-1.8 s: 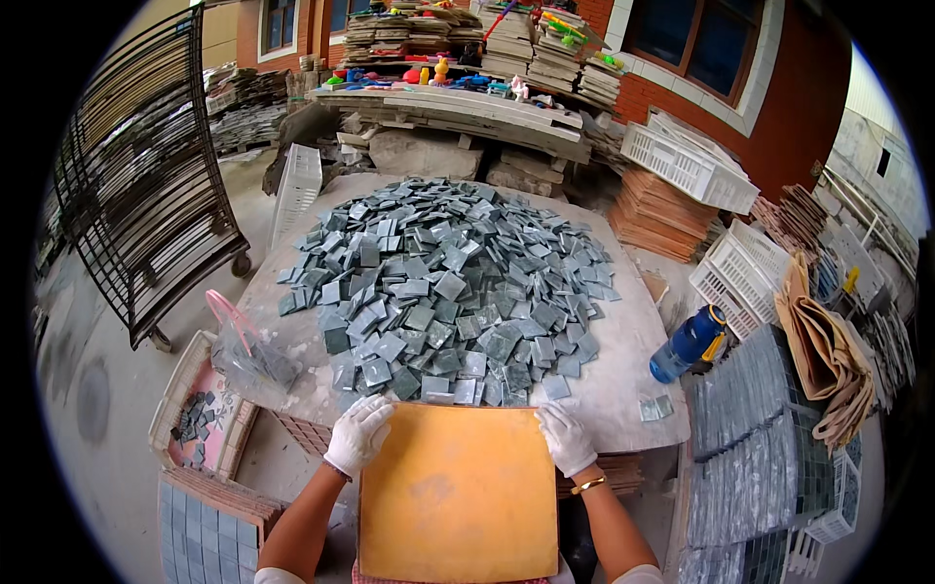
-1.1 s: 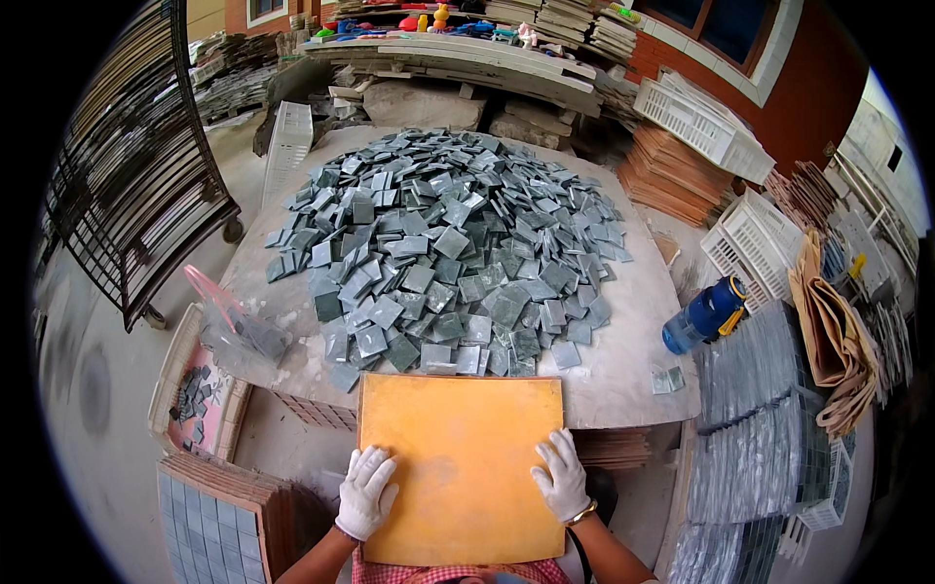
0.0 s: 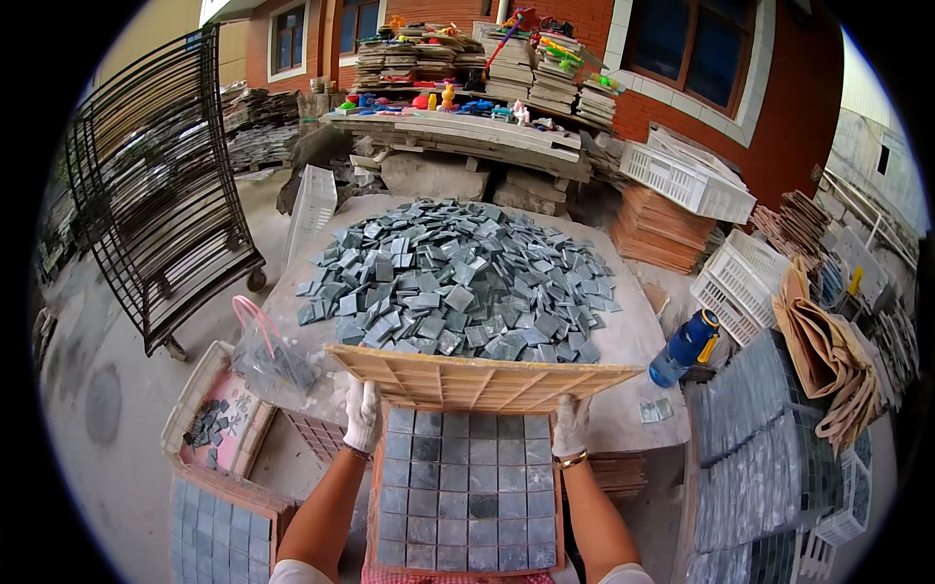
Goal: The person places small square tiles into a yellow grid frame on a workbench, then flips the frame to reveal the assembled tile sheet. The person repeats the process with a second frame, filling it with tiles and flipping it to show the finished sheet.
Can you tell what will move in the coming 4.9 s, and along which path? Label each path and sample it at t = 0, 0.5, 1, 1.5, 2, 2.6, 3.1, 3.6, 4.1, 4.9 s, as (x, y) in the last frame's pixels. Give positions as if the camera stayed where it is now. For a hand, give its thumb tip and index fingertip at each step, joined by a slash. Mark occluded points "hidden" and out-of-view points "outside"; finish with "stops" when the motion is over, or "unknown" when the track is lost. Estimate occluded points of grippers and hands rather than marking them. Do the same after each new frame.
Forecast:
yellow grid frame: (479, 381) (464, 318) stops
left hand: (369, 376)/(362, 354) (400, 349)/(394, 351) (433, 462)/(420, 418) (429, 443)/(414, 405) (459, 450)/(448, 410) (455, 457)/(444, 421) (455, 533)/(439, 490) (507, 504)/(498, 465) (420, 559)/(395, 517) (513, 576)/(516, 527)
right hand: (560, 395)/(578, 378) (536, 342)/(551, 338) (503, 441)/(538, 403) (413, 466)/(436, 426) (499, 441)/(525, 404) (493, 464)/(520, 425) (499, 498)/(523, 463) (577, 504)/(586, 483) (562, 533)/(576, 511) (532, 554)/(556, 517)

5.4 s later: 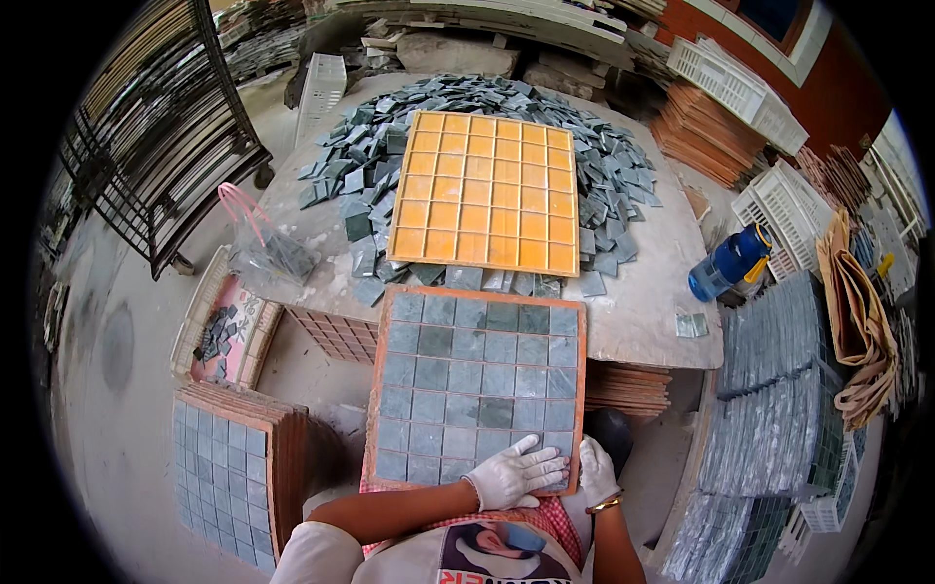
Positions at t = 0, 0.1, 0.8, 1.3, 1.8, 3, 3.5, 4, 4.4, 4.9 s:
yellow grid frame: (488, 191) (488, 191) (488, 191) (488, 191) (488, 191) (488, 191) (486, 192) (495, 207) (546, 321) (526, 411)
brown board with gray tile sheet: (478, 390) (480, 388) (479, 388) (477, 386) (359, 406) (239, 492) (238, 479) (218, 474) (212, 468) (221, 472)
left hand: (534, 508)/(565, 473) (527, 490)/(549, 451) (374, 430)/(374, 419) (388, 389)/(398, 393) (289, 459)/(300, 459) (234, 561)/(240, 561) (205, 543)/(210, 555) (292, 425)/(290, 418) (291, 426)/(286, 422) (304, 429)/(304, 431)
right hand: (583, 444)/(574, 438) (579, 449)/(572, 442) (553, 419)/(582, 395) (575, 445)/(573, 454) (491, 434)/(501, 434) (360, 379)/(351, 379) (538, 260)/(522, 265) (563, 231)/(544, 239) (648, 396)/(624, 384) (575, 510)/(561, 498)

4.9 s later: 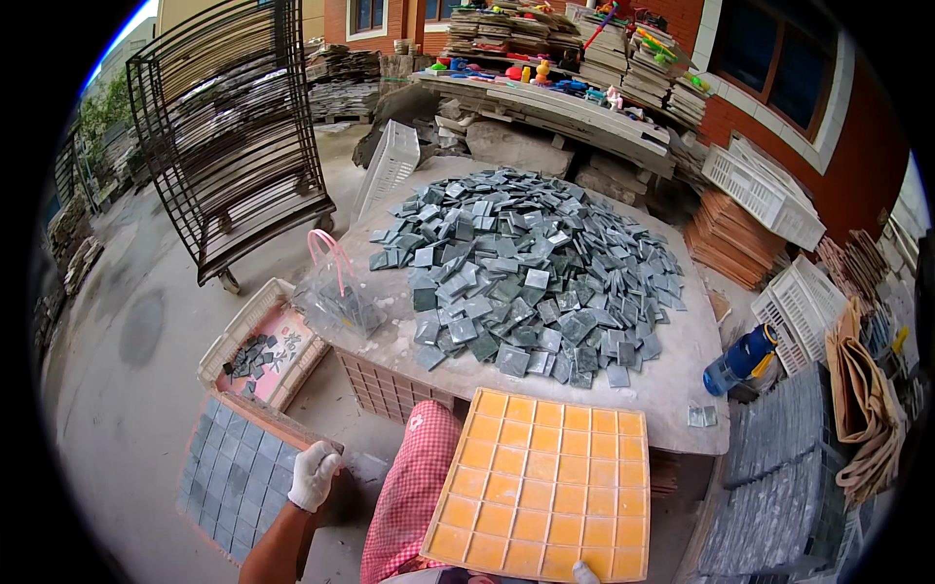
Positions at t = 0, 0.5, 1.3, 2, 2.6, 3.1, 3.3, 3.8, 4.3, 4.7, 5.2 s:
yellow grid frame: (545, 483) (514, 453) (517, 463) stops
left hand: (340, 462)/(339, 464) (433, 466)/(426, 431) (443, 331)/(422, 298) (476, 316)/(465, 292) (453, 311)/(428, 292) (486, 311)/(470, 288) (525, 325)/(516, 299) (536, 392)/(540, 365) (493, 319)/(482, 289) (509, 341)/(509, 329) (527, 416)/(529, 388)
right hand: (576, 574)/(565, 563) (534, 533)/(516, 535) unknown

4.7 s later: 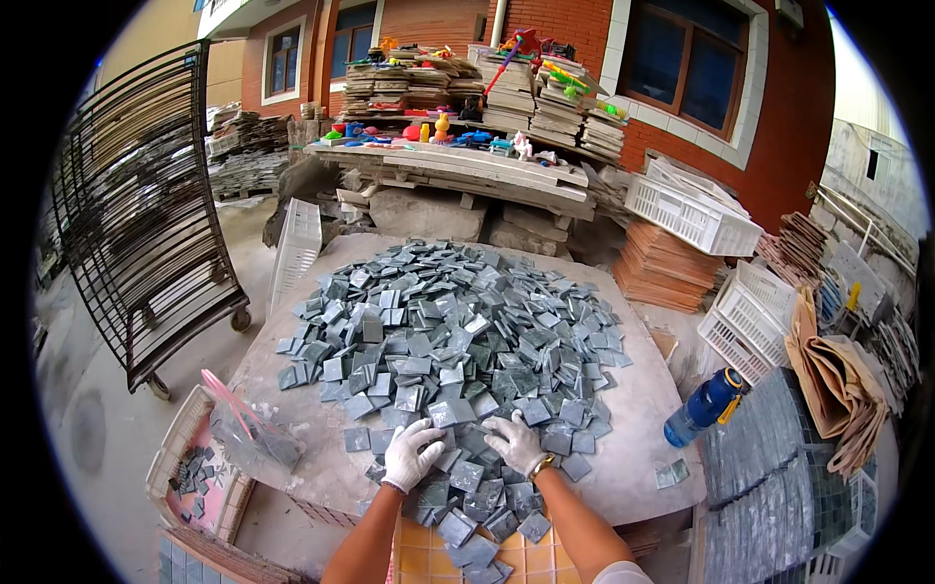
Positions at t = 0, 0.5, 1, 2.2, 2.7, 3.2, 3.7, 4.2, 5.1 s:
small gray-green square tile: hidden hidden hidden hidden outside (419, 579) outside outside outside
left hand: (442, 447)/(439, 432) (478, 530)/(474, 500) (490, 538)/(483, 500) outside/(449, 560) outside/(423, 571) outside/(411, 570) outside outside outside
right hand: (486, 439)/(486, 427) (492, 517)/(492, 503) (493, 526)/(496, 500) outside/(535, 568) outside/(568, 579) outside/(570, 579) outside outside outside

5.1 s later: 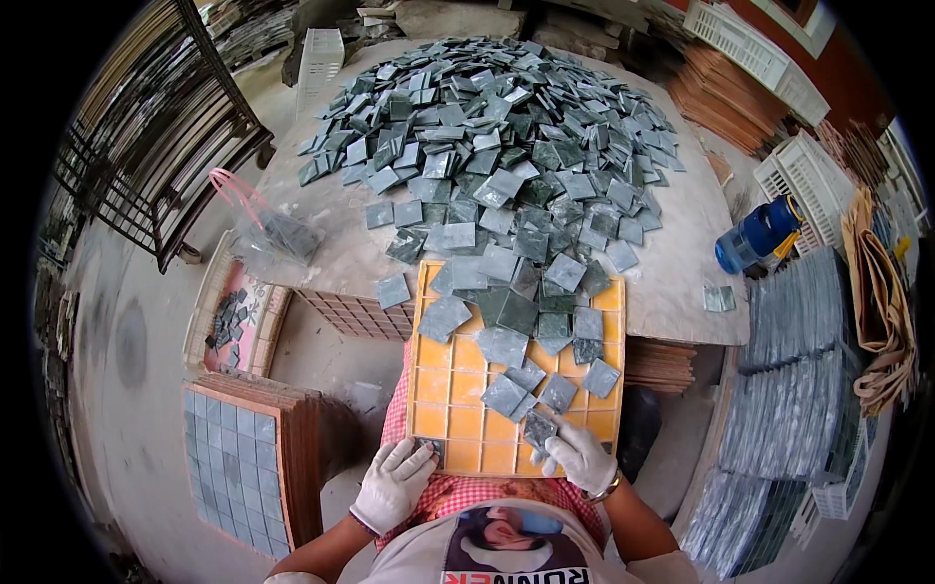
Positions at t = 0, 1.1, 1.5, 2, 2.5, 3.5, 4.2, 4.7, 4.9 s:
small gray-green square tile: (539, 431) (465, 456) (465, 455) hidden hidden hidden (459, 457) stops
small gray-green square tile: (523, 407) (520, 436) (518, 446) (497, 455) stops
small gray-green square tile: (504, 394) (502, 395) (515, 404) (515, 404) (526, 406) (531, 459) stops
small gray-green square tile: (558, 393) (558, 393) (558, 393) (558, 393) (558, 393) (553, 389) (559, 457) stops
small gray-green square tile: (526, 374) (526, 374) (526, 374) (526, 374) (526, 374) (530, 374) (519, 372) (559, 414) (559, 414)
left hand: (422, 481)/(431, 462) (457, 475)/(456, 439) (463, 469)/(459, 437) (488, 474)/(494, 440) (477, 464)/(475, 441) (522, 415)/(528, 373) (503, 390)/(512, 369) (545, 413)/(549, 394) (544, 435)/(553, 396)
right hand: (539, 444)/(533, 426) (497, 415)/(513, 374) (526, 439)/(521, 423) (507, 458)/(504, 439) (524, 426)/(535, 395) (542, 407)/(563, 372) (559, 460)/(559, 447) (585, 395)/(602, 360) (609, 389)/(608, 372)

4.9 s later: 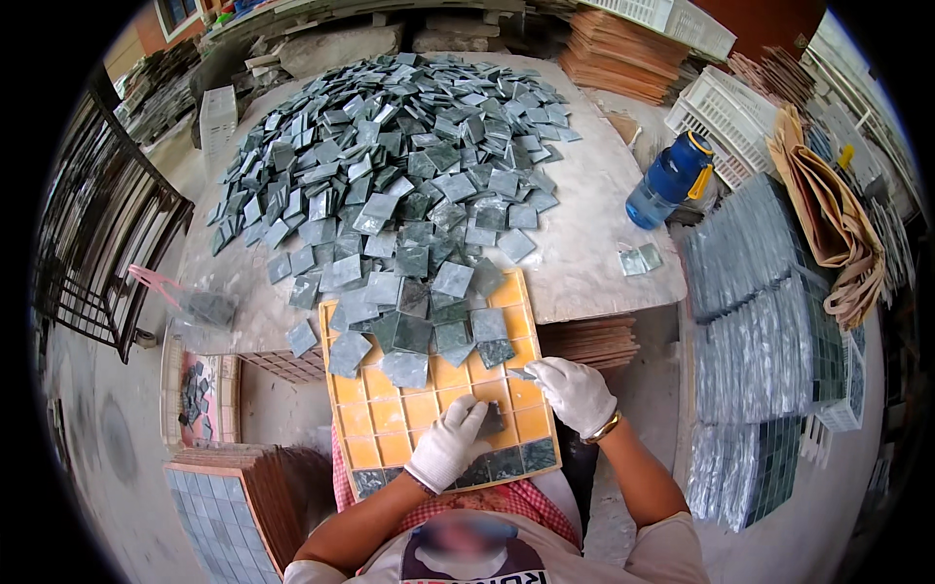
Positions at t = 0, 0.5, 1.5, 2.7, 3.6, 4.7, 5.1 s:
small gray-green square tile: (522, 374) (531, 423) stops
small gray-green square tile: (405, 368) (405, 368) hidden (422, 402) (438, 445) (432, 446) hidden
small gray-green square tile: hidden hidden (511, 338) (476, 403) (464, 440) (461, 442) hidden
small gray-green square tile: hidden hidden hidden (404, 366) (404, 366) (413, 374) (401, 442)
small gray-green square tile: (349, 352) (349, 352) (349, 352) (349, 352) (349, 352) (350, 365) (365, 453)
left hand: (485, 442)/(483, 403) (494, 452)/(496, 416) (440, 363)/(444, 344) (421, 415)/(412, 400) (438, 464)/(434, 433) (354, 362)/(344, 345) (361, 453)/(358, 437)
right hand: (537, 383)/(531, 366) (535, 421)/(529, 403) (519, 334)/(515, 318) (488, 400)/(485, 383) (473, 450)/(469, 421) (427, 375)/(421, 358) (412, 443)/(406, 426)

